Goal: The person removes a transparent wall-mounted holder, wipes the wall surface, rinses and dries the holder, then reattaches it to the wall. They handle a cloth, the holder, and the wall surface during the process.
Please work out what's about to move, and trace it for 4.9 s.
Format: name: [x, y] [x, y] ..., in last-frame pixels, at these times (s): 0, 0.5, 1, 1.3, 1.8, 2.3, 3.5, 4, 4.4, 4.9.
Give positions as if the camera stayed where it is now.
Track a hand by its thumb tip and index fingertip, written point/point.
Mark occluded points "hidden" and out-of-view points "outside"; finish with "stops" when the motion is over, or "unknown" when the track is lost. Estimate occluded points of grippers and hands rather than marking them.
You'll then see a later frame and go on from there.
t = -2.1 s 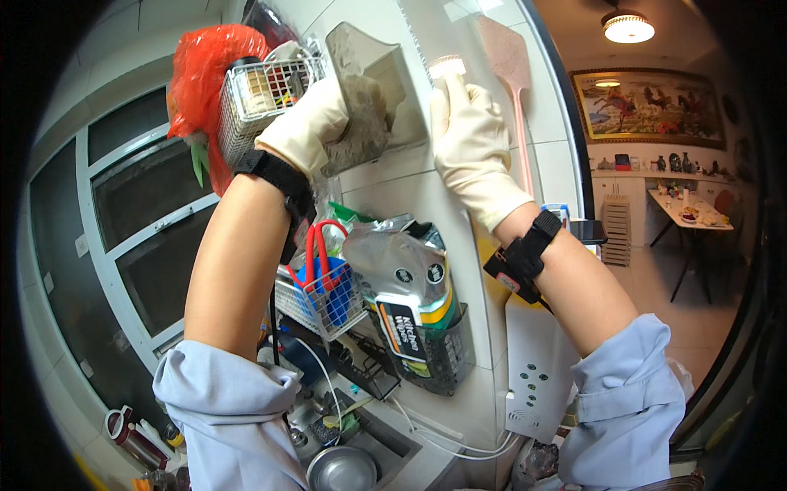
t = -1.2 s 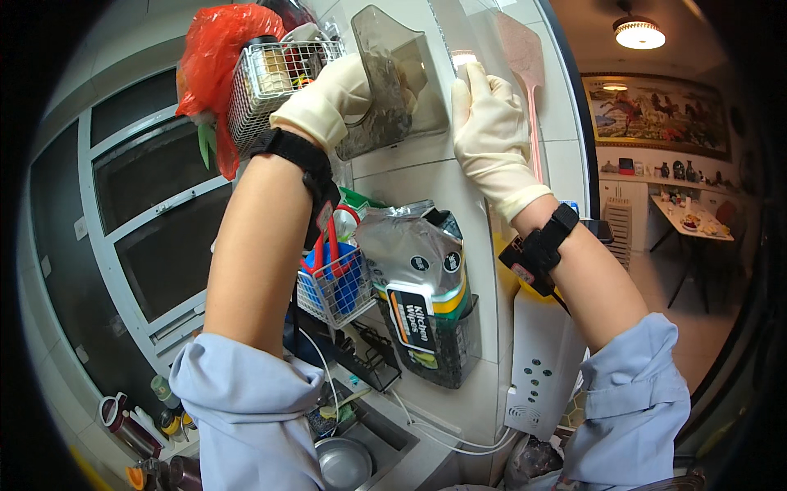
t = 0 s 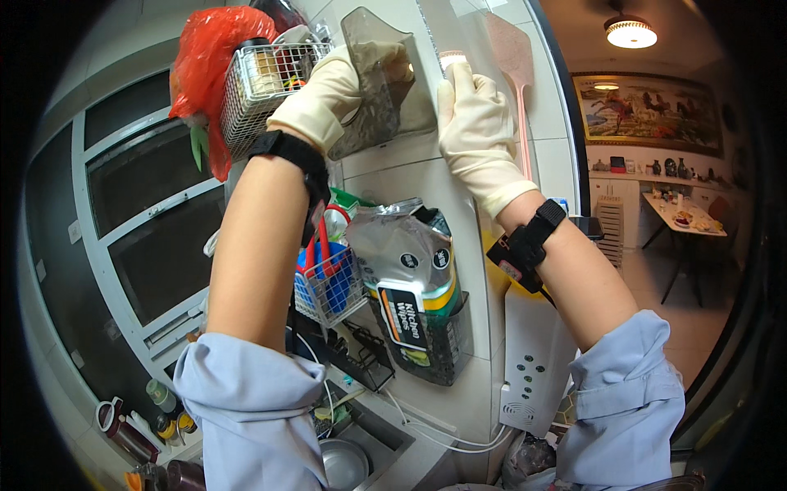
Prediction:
crumpled white cleaning wipe: [386, 81] [377, 90] [371, 94] [362, 95] [372, 90] [378, 88] [367, 105] hidden hidden hidden
left hand: [404, 66]/[405, 66] [375, 98]/[372, 93] [360, 69]/[353, 71] [360, 72]/[356, 69] [380, 69]/[370, 71] [390, 76]/[376, 65] [376, 95]/[367, 88] [360, 94]/[362, 96] [374, 84]/[375, 82] [382, 75]/[382, 75]
right hand: [439, 87]/[456, 79] [442, 89]/[455, 74] [438, 91]/[458, 68] [437, 88]/[454, 72] [439, 89]/[454, 76] [437, 88]/[455, 76] [449, 132]/[474, 105] [640, 277]/[624, 259] [649, 346]/[645, 333] [659, 345]/[660, 329]

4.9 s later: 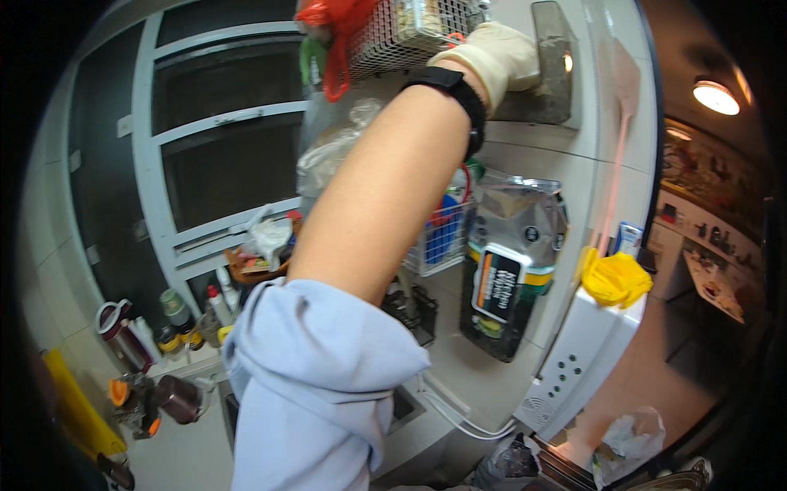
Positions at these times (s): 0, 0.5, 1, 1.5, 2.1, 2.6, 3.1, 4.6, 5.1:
left hand: [532, 61]/[528, 60] [530, 73]/[523, 65] [526, 64]/[523, 69] [531, 66]/[521, 67] [501, 67]/[503, 64] [514, 67]/[514, 67] [481, 91]/[481, 90] [482, 201]/[491, 201] [472, 200]/[485, 197]
right hand: [678, 381]/[681, 368] [585, 92]/[585, 82] [576, 78]/[576, 72] [574, 81]/[570, 70] [576, 85]/[573, 72] [581, 81]/[577, 71] [598, 59]/[595, 52] [550, 78]/[558, 84] [550, 81]/[540, 73]

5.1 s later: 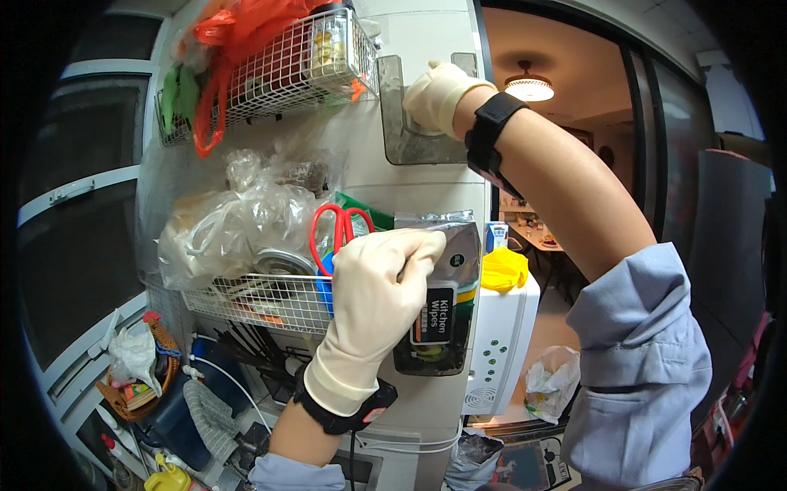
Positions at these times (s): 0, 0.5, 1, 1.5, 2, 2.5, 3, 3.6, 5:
crumpled white cleaning wipe: [418, 125] [416, 124] [426, 119] [431, 114] [436, 113] [427, 113] hidden hidden [420, 83]
left hand: [422, 246]/[427, 240] [421, 246]/[427, 241] [428, 259]/[432, 256] [409, 255]/[415, 250] [382, 256]/[390, 247] [365, 210]/[366, 206] [398, 112]/[411, 100] [383, 120]/[383, 115] [405, 84]/[396, 77]
right hand: [430, 119]/[415, 111] [430, 115]/[429, 116] [419, 112]/[428, 87] [414, 100]/[412, 77] [416, 109]/[418, 81] [430, 92]/[424, 83] [459, 83]/[443, 75] [476, 108]/[450, 90] [493, 100]/[465, 81]

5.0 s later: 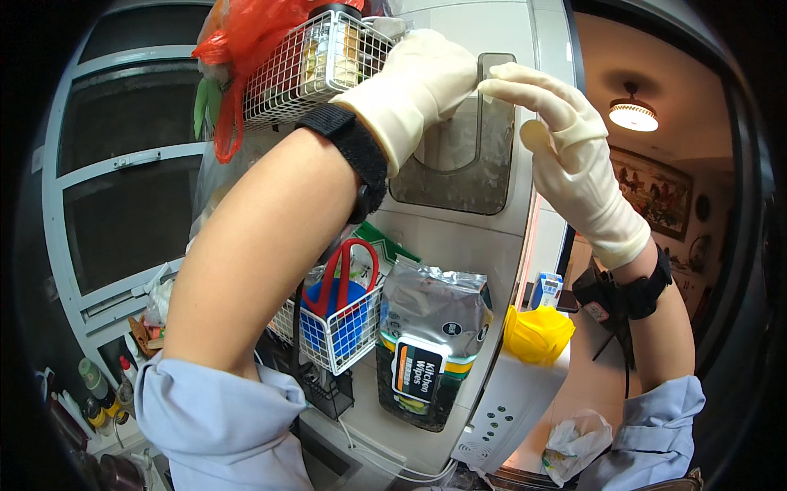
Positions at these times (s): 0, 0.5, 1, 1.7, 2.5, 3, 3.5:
crumpled white cleaning wipe: [467, 93] [482, 86] [481, 87] [485, 97] [487, 111] [471, 114] [472, 122]
left hand: [449, 93]/[438, 85] [447, 101]/[451, 79] [440, 104]/[441, 85] [441, 126]/[441, 110] [449, 124]/[449, 112] [425, 126]/[431, 105] [432, 127]/[438, 114]
right hand: [543, 124]/[493, 94] [556, 128]/[510, 92] [551, 132]/[511, 89] [542, 123]/[509, 81] [532, 111]/[509, 78] stops

